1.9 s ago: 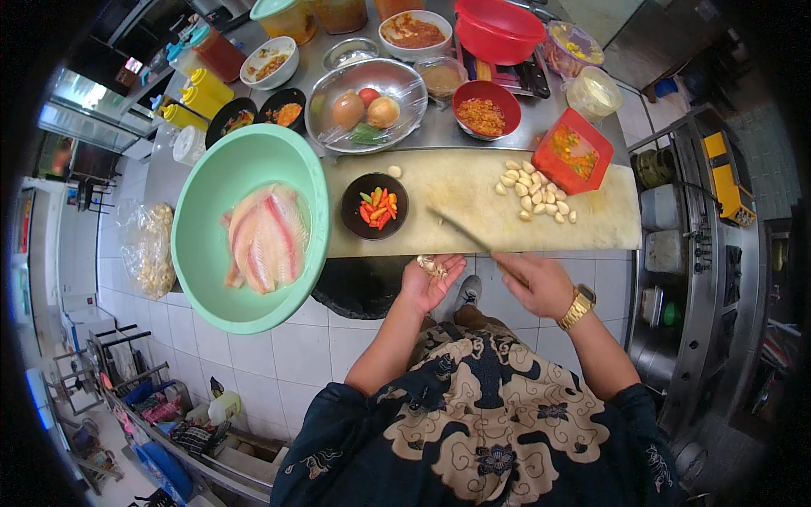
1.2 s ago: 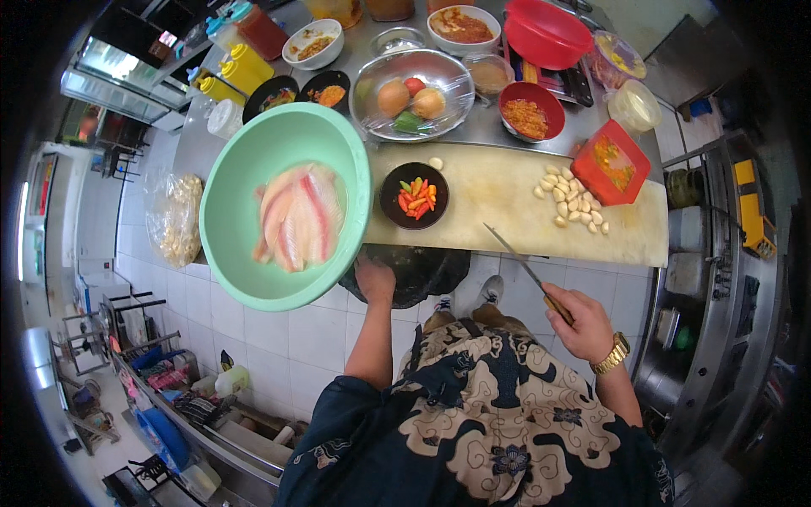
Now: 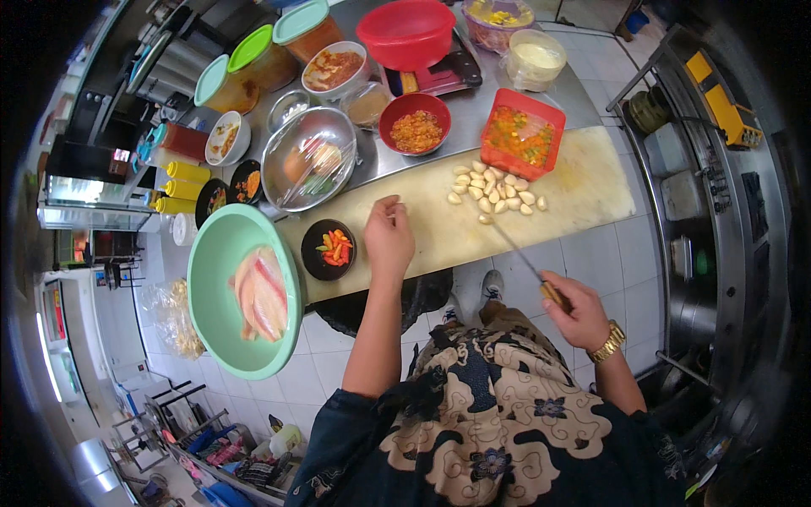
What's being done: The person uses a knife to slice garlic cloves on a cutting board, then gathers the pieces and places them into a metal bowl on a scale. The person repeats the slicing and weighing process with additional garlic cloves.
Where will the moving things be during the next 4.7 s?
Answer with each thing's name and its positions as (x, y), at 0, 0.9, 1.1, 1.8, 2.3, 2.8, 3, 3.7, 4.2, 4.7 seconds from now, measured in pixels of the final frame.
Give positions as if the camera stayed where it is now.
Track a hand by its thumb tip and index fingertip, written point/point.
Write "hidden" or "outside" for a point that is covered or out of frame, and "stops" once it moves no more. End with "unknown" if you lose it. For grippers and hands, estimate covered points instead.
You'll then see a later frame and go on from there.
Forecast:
knife with wooden handle: (530, 266) (584, 175) (584, 175) (561, 235) (465, 258) (468, 255) (480, 251) (510, 294) (585, 176) (585, 178)
pile of peeled garlic cloves: (495, 191) (490, 195) (491, 190) (491, 190) (491, 190) (491, 190) (491, 190) (491, 190) (491, 190) (462, 195)
single garlic clove: hidden hidden (471, 217) (440, 235) (439, 233) (419, 216) (415, 219) (415, 219) (415, 219) hidden
left hand: (402, 208)/(398, 200) (458, 195)/(462, 172) (464, 227)/(460, 210) (438, 238)/(436, 232) (439, 237)/(436, 232) (409, 222)/(407, 219) (416, 251)/(421, 251) (402, 304)/(402, 295) (417, 301)/(407, 288) (435, 212)/(433, 193)
right hand: (550, 300)/(547, 270) (495, 231)/(519, 192) (527, 230)/(540, 201) (569, 271)/(572, 244) (486, 301)/(478, 265) (492, 296)/(483, 261) (505, 295)/(496, 262) (543, 317)/(533, 291) (566, 214)/(577, 187) (452, 233)/(455, 180)

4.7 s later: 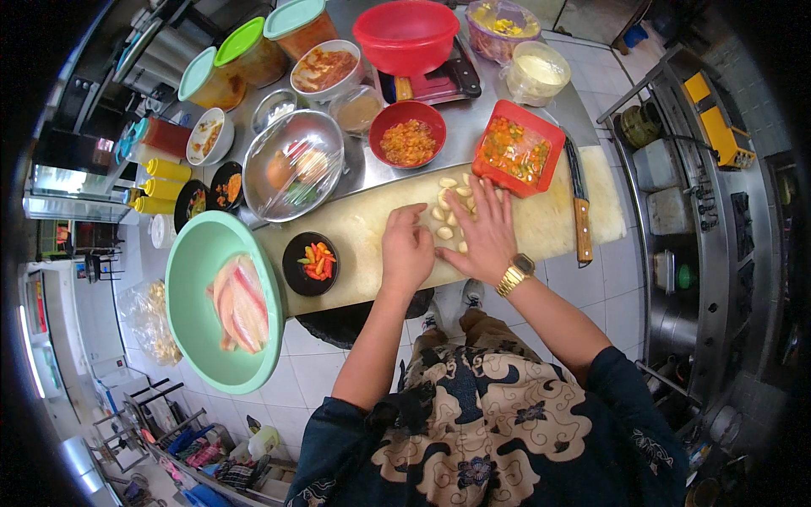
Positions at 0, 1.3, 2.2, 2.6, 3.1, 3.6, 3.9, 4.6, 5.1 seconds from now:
pile of peeled garlic cloves: (454, 212) (450, 214) (401, 243) (410, 238) (413, 239) (397, 272) (391, 272) (403, 253) (415, 249)
left hand: (424, 227)/(423, 206) (386, 231)/(413, 210) (376, 224)/(398, 205) (387, 218)/(412, 204) (387, 222)/(408, 208) (374, 252)/(392, 238) (370, 253)/(389, 238) (390, 232)/(417, 216) (389, 234)/(407, 219)
right hand: (440, 248)/(448, 195) (396, 270)/(385, 254) (443, 213)/(447, 203) (427, 209)/(430, 204) (425, 244)/(425, 212) (407, 213)/(408, 180) (415, 207)/(424, 195) (401, 248)/(399, 237) (455, 208)/(452, 193)

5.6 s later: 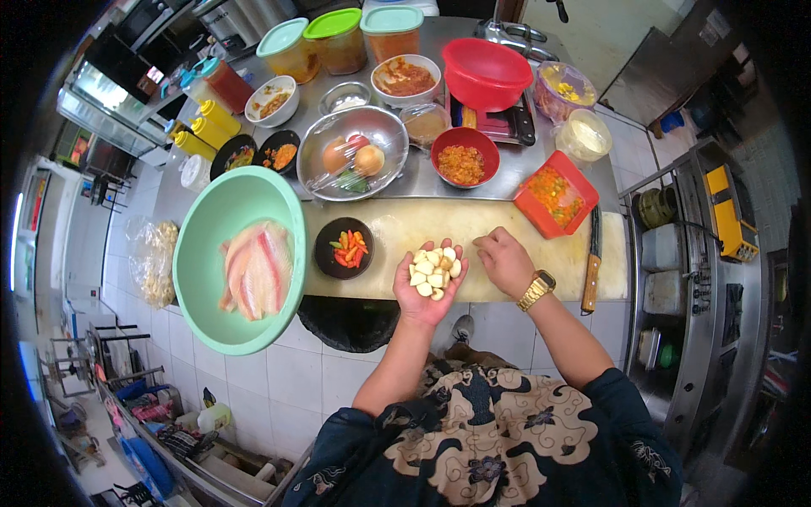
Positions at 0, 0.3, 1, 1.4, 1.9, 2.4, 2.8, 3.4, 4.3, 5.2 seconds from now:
pile of peeled garlic cloves: (433, 271) (433, 281) (404, 343) (315, 414) (220, 437) (147, 384) (120, 346) (105, 312) (79, 284) (67, 284)
left hand: (408, 253)/(428, 243) (406, 264)/(427, 253) (380, 315)/(400, 303) (305, 376)/(316, 371) (217, 408)/(215, 413) (145, 369)/(145, 377) (122, 334)/(123, 325) (110, 306)/(110, 298) (84, 286)/(84, 281) (70, 285)/(69, 282)
right hand: (481, 252)/(476, 242) (511, 228)/(501, 223) (413, 332)/(400, 321) (304, 434)/(286, 419) (207, 448)/(197, 444) (144, 391)/(137, 388) (114, 353)/(104, 342) (97, 315)/(94, 311) (73, 287)/(71, 287) (63, 286)/(62, 287)

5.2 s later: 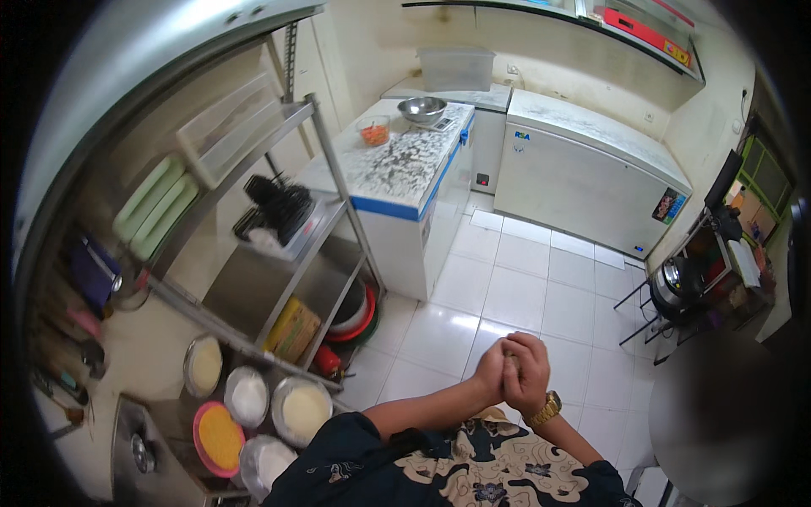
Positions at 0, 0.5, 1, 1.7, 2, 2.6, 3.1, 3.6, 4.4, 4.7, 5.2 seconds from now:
pile of peeled garlic cloves: (511, 363) (464, 205) (460, 139) (467, 133) (465, 135) (460, 139) (457, 138) (455, 138) (448, 139) (445, 130) (426, 92)
single garlic clove: hidden hidden (422, 116) (422, 116) (413, 128) hidden hidden hidden hidden (460, 122) hidden
left hand: (505, 339)/(520, 342) (458, 204)/(469, 199) (455, 145)/(460, 140) (455, 127)/(461, 124) (454, 130)/(459, 126) (449, 133)/(455, 130) (446, 133)/(452, 130) (443, 133)/(450, 129) (437, 135)/(440, 131) (432, 127)/(436, 122) (413, 94)/(415, 93)
right hand: (505, 363)/(504, 344) (467, 191)/(460, 181) (459, 124)/(454, 118) (438, 107)/(432, 106) (419, 130)/(414, 131) (459, 126)/(453, 126) (457, 134)/(450, 132) (464, 130)/(462, 135) (458, 129)/(451, 135) (455, 121)/(450, 128) (427, 86)/(425, 96)

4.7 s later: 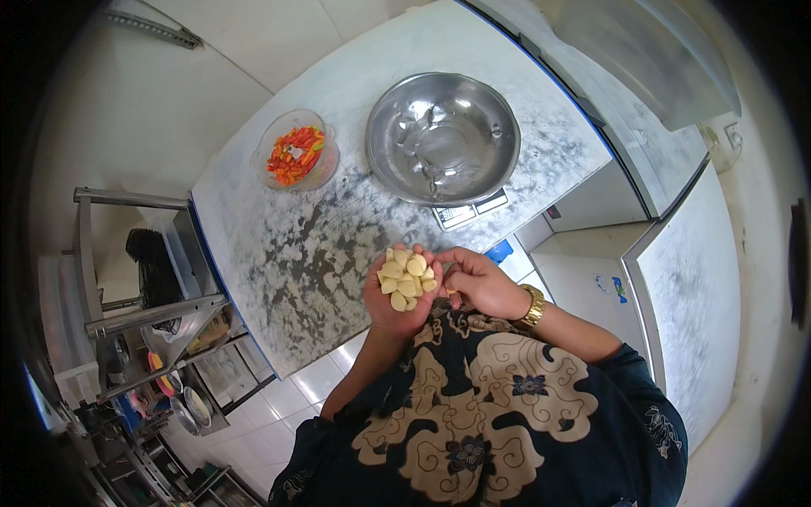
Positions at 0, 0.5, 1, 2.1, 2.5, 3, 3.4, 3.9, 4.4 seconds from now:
pile of peeled garlic cloves: (405, 278) (424, 134) (443, 161) (443, 161) (443, 161) (443, 161) (443, 161) (443, 161) hidden
left hand: (382, 253)/(397, 247) (388, 113)/(408, 101) (401, 110)/(419, 115) (371, 295)/(362, 266) (419, 387)/(416, 385) (417, 372)/(423, 374) (394, 374)/(392, 368) (367, 441)/(382, 438) (233, 462)/(229, 455)
right hand: (443, 280)/(434, 266) (449, 108)/(430, 133) (440, 104)/(441, 128) (465, 313)/(465, 290) (468, 327)/(462, 303) (476, 329)/(473, 307) (448, 357)/(439, 335) (343, 429)/(339, 412) (280, 445)/(279, 433)

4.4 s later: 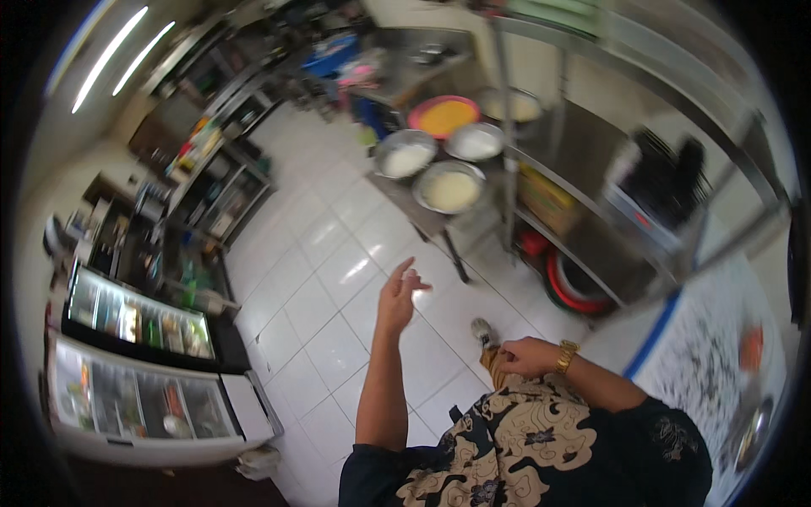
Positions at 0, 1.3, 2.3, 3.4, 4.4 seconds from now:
clear plastic bag of garlic: hidden (195, 129) (198, 117) (198, 135) (204, 144)
left hand: (411, 275)/(410, 262) (265, 209)/(265, 214) (205, 136)/(199, 139) (213, 130)/(211, 130) (205, 128)/(202, 129)
right hand: (498, 371)/(499, 356) (287, 162)/(292, 162) (296, 130)/(301, 130) (214, 144)/(208, 151) (204, 132)/(205, 133)

